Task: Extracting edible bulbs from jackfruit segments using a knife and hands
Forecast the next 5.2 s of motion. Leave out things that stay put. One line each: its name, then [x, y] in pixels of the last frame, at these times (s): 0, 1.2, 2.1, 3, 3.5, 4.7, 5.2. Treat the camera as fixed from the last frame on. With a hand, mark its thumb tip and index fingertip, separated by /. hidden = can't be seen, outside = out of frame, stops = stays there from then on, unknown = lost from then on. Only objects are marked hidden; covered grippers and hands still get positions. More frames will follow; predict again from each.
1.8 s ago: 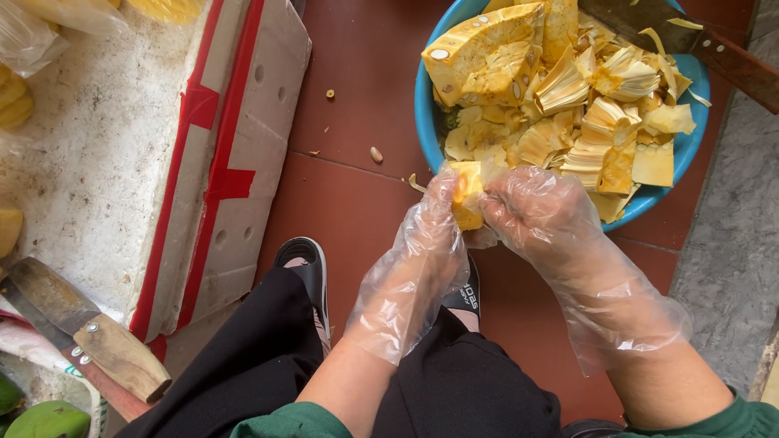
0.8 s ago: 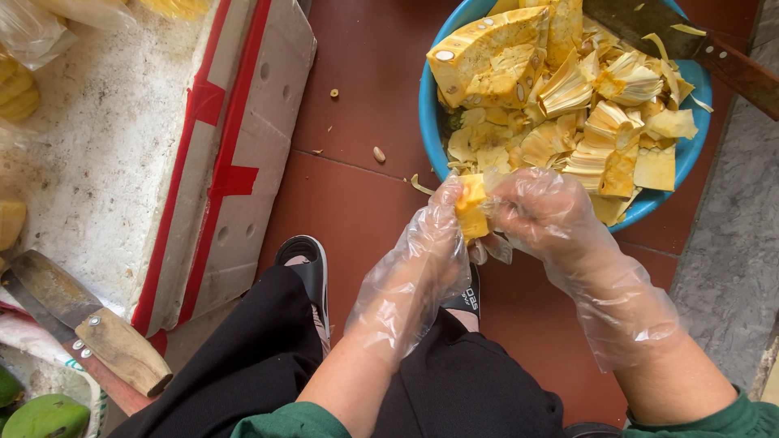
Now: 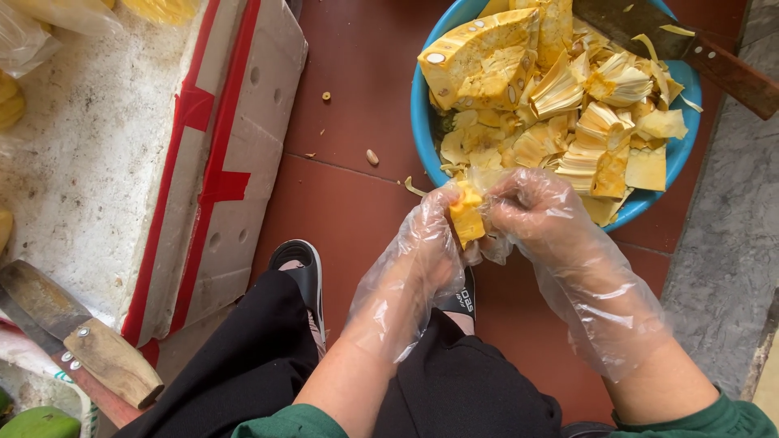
yellow jackfruit bulb: [467, 214] [472, 220] [480, 233] [482, 227] [480, 227] [475, 221] [460, 216]
left hand: [451, 191]/[463, 193] [465, 183]/[486, 196] [475, 196]/[492, 212] [477, 192]/[482, 201] [449, 200]/[472, 202] [460, 200]/[492, 161] [440, 195]/[484, 144]
right hand: [493, 215]/[484, 204] [492, 209]/[473, 189] [502, 233]/[492, 212] [502, 216]/[487, 205] [491, 221]/[486, 212] [557, 181]/[548, 169] [537, 171]/[538, 142]

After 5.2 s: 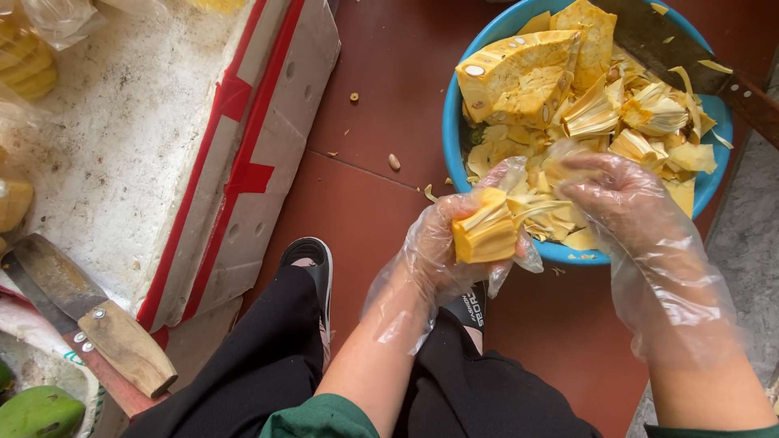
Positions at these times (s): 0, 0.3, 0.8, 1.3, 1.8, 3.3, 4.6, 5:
yellow jackfruit bulb: [486, 230] [502, 231] [489, 224] [483, 195] [529, 188] [525, 199] [493, 196] [501, 193]
left hand: [470, 208]/[513, 161] [492, 212]/[507, 163] [471, 207]/[514, 154] [462, 172]/[483, 160] [475, 166]/[512, 176] [542, 227]/[538, 174] [470, 191]/[491, 181] [487, 195]/[485, 167]
right hand: [564, 192]/[566, 164] [598, 224]/[593, 140] [548, 213]/[544, 203] [609, 165]/[615, 165] [556, 212]/[556, 161] [552, 203]/[552, 196] [568, 194]/[563, 175] [537, 209]/[537, 194]

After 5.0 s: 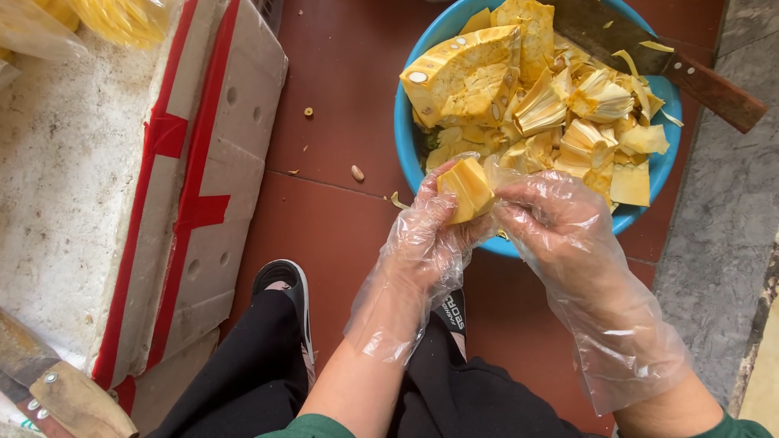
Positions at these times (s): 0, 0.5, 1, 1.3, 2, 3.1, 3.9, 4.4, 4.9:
yellow jackfruit bulb: [466, 191] [476, 183] [475, 183] [471, 181] [462, 175] [474, 182] [478, 184] [482, 187] [488, 190]
left hand: [454, 194]/[451, 165] [492, 211]/[463, 155] [495, 195]/[467, 153] [493, 191]/[462, 154] [471, 188]/[444, 154] [500, 199]/[468, 162] [501, 196]/[476, 163] [492, 204]/[478, 175] [493, 215]/[478, 177]
right hand: [500, 206]/[499, 191] [503, 204]/[516, 173] [492, 198]/[503, 169] [494, 194]/[502, 174] [529, 202]/[535, 196] [499, 188]/[498, 187] [510, 192]/[506, 188] [512, 201]/[514, 198] [518, 201]/[517, 191]

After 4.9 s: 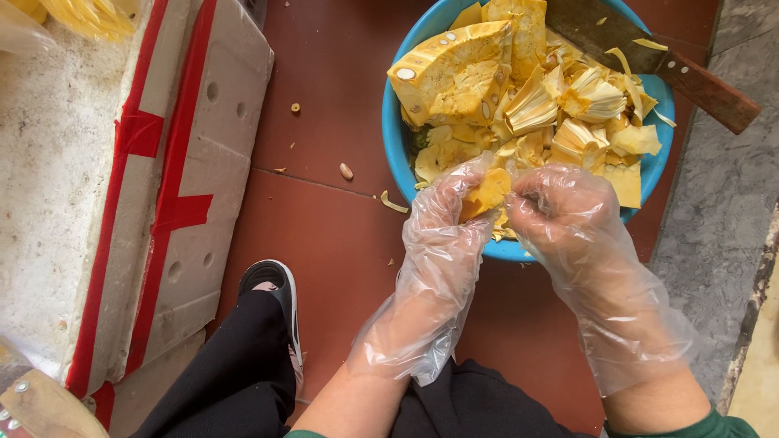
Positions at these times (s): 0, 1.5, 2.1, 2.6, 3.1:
yellow jackfruit bulb: [486, 193] [403, 173] [438, 176] [476, 187] [485, 188]
left hand: [491, 220]/[476, 181] [394, 180]/[402, 155] [425, 180]/[423, 168] [469, 192]/[455, 172] [471, 195]/[470, 172]
right hand: [517, 205]/[516, 195] [541, 190]/[556, 198] [518, 236]/[539, 164] [513, 242]/[546, 164] [560, 228]/[575, 177]

